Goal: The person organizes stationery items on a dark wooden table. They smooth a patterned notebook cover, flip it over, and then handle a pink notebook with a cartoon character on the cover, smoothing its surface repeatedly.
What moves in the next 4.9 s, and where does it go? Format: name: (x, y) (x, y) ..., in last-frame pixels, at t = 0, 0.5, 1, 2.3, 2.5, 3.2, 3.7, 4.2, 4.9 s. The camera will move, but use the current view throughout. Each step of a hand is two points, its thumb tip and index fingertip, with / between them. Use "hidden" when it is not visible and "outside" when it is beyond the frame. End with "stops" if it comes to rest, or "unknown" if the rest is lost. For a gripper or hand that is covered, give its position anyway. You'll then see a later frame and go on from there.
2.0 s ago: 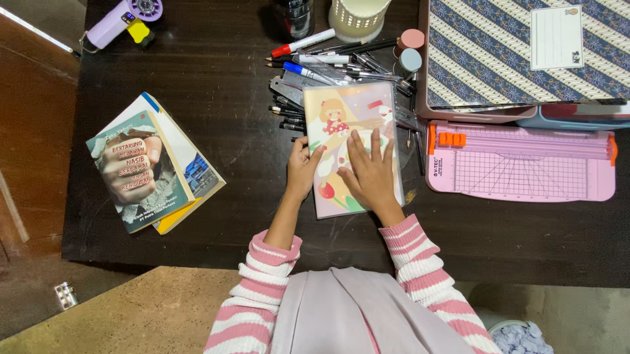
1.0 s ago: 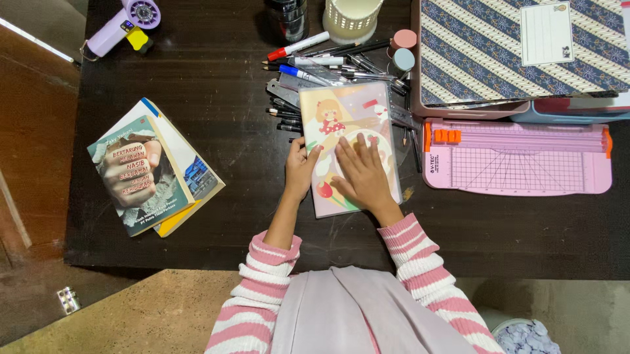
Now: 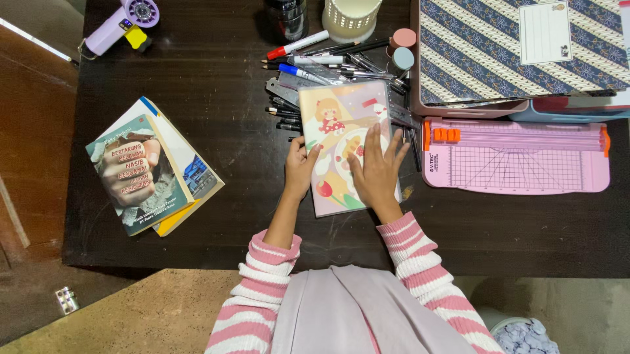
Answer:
right hand: (350, 156)/(373, 129) (347, 157)/(366, 130) (336, 173)/(340, 143) (338, 169)/(347, 138) (353, 156)/(374, 131) (335, 174)/(342, 142) (333, 172)/(343, 139) (329, 179)/(335, 146) (337, 171)/(348, 135)

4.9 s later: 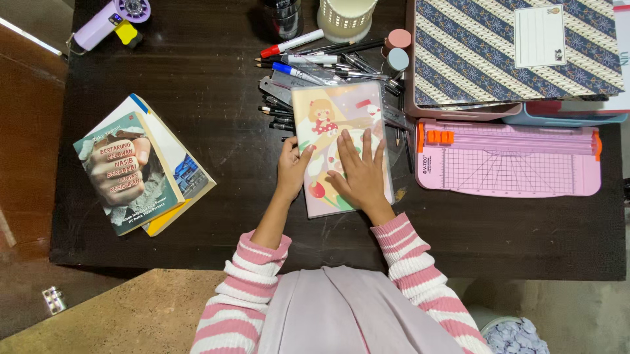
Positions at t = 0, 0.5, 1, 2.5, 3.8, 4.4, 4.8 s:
right hand: (329, 172)/(341, 136) (341, 160)/(357, 130) (339, 166)/(352, 135) (335, 170)/(345, 136) (331, 167)/(345, 136) (336, 165)/(352, 135) (322, 186)/(323, 153)

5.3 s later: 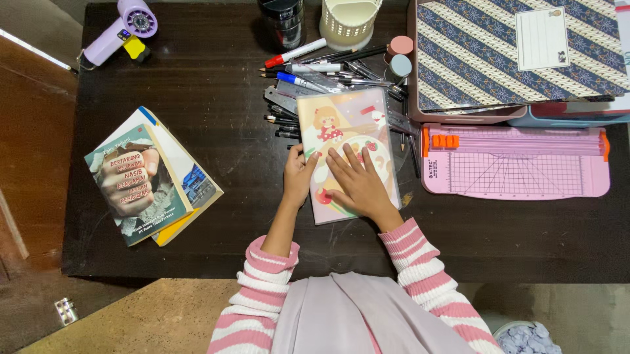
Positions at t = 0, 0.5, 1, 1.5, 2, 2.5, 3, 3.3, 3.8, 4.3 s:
right hand: (326, 194)/(329, 157) (327, 195)/(329, 157) (327, 191)/(334, 154) (332, 184)/(342, 148) (327, 195)/(329, 157) (328, 191)/(332, 156) (345, 170)/(361, 141) (336, 177)/(344, 147) (331, 182)/(337, 150) (332, 183)/(337, 150)

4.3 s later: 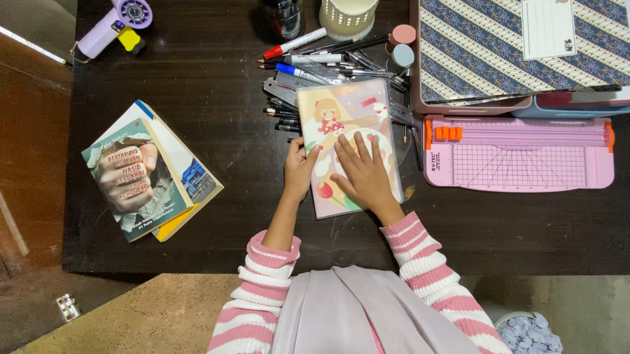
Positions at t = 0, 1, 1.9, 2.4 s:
right hand: (332, 176)/(338, 143) (335, 176)/(342, 141) (354, 154)/(368, 127) (355, 154)/(372, 128)

